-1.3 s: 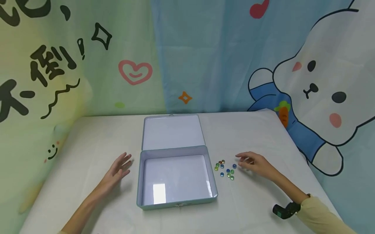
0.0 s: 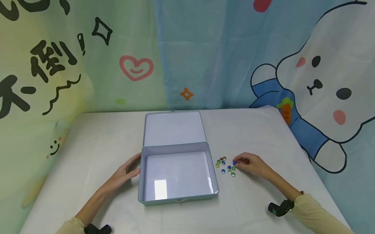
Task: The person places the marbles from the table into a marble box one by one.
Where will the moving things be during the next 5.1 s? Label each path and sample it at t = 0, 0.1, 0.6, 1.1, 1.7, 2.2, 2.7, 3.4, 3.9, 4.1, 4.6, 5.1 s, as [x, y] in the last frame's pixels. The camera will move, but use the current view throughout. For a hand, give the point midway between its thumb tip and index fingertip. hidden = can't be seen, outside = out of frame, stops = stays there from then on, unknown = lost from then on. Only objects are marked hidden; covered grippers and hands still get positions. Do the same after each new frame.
dark blue glass marble: [235, 162] [235, 163] [235, 162] [232, 157] [203, 147] [165, 158] [150, 174] [150, 176] [149, 176] [149, 176] [176, 160] [176, 160]
right hand: [238, 162] [238, 162] [238, 162] [235, 156] [208, 147] [171, 157] [157, 172] [158, 175] [157, 176] [157, 175] [168, 165] [219, 151]

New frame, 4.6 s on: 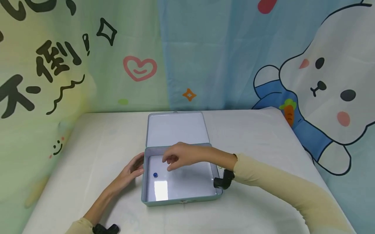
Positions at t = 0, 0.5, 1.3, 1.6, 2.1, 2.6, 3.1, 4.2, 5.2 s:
clear greenish glass marble: [236, 175] [236, 175] [236, 175] [237, 176] [237, 176] [237, 176] [237, 175] [208, 159] [159, 169]
right hand: [172, 165] [223, 152] [240, 177] [240, 176] [240, 175] [241, 175] [241, 174] [212, 160] [166, 167]

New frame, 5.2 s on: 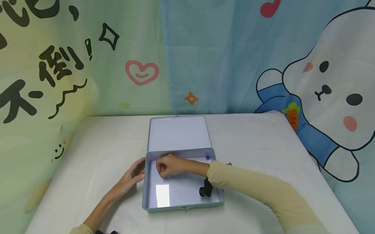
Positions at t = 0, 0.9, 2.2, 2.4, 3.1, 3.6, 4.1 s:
right hand: [167, 171] [165, 171] [234, 163] [240, 170] [242, 174] stops

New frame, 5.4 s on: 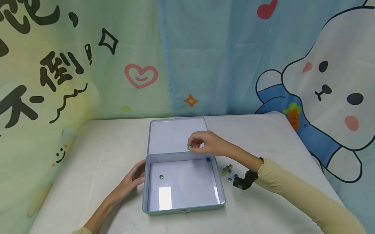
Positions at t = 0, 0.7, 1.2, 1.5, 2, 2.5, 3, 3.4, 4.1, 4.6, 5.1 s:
green glass marble: [190, 148] [166, 165] [168, 172] stops
pale yellow-green glass marble: [236, 180] [236, 180] [236, 180] [236, 180] [236, 180] [236, 180] [236, 180] [237, 181] [237, 181] [227, 164] [195, 156]
right hand: [195, 148] [172, 165] [174, 172] [174, 172] [174, 171] [203, 159] [243, 176] [240, 180] [240, 179] [231, 164] [200, 158]

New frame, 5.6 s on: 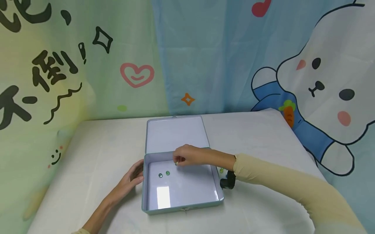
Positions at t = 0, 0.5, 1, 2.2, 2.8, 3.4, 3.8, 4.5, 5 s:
pale yellow-green glass marble: [177, 163] [180, 169] [179, 171] [184, 171] stops
dark blue glass marble: [233, 172] [233, 172] [233, 172] [233, 172] [233, 172] [234, 173] [234, 172] [234, 170] [229, 162]
right hand: [182, 164] [185, 169] [184, 170] [204, 157] [235, 168] [237, 172] [237, 173] [237, 170] [232, 162]

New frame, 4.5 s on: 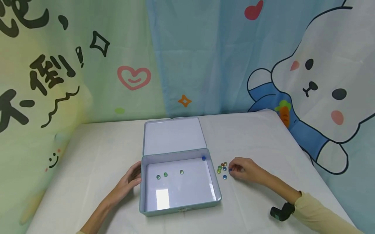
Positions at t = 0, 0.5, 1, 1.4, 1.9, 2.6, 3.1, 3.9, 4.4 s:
dark blue glass marble: [230, 170] [226, 162] [215, 162] [205, 163] [191, 168] [161, 184] [161, 190] stops
right hand: [234, 170] [229, 162] [218, 162] [210, 163] [195, 168] [168, 182] [167, 190] [166, 187] [190, 164]

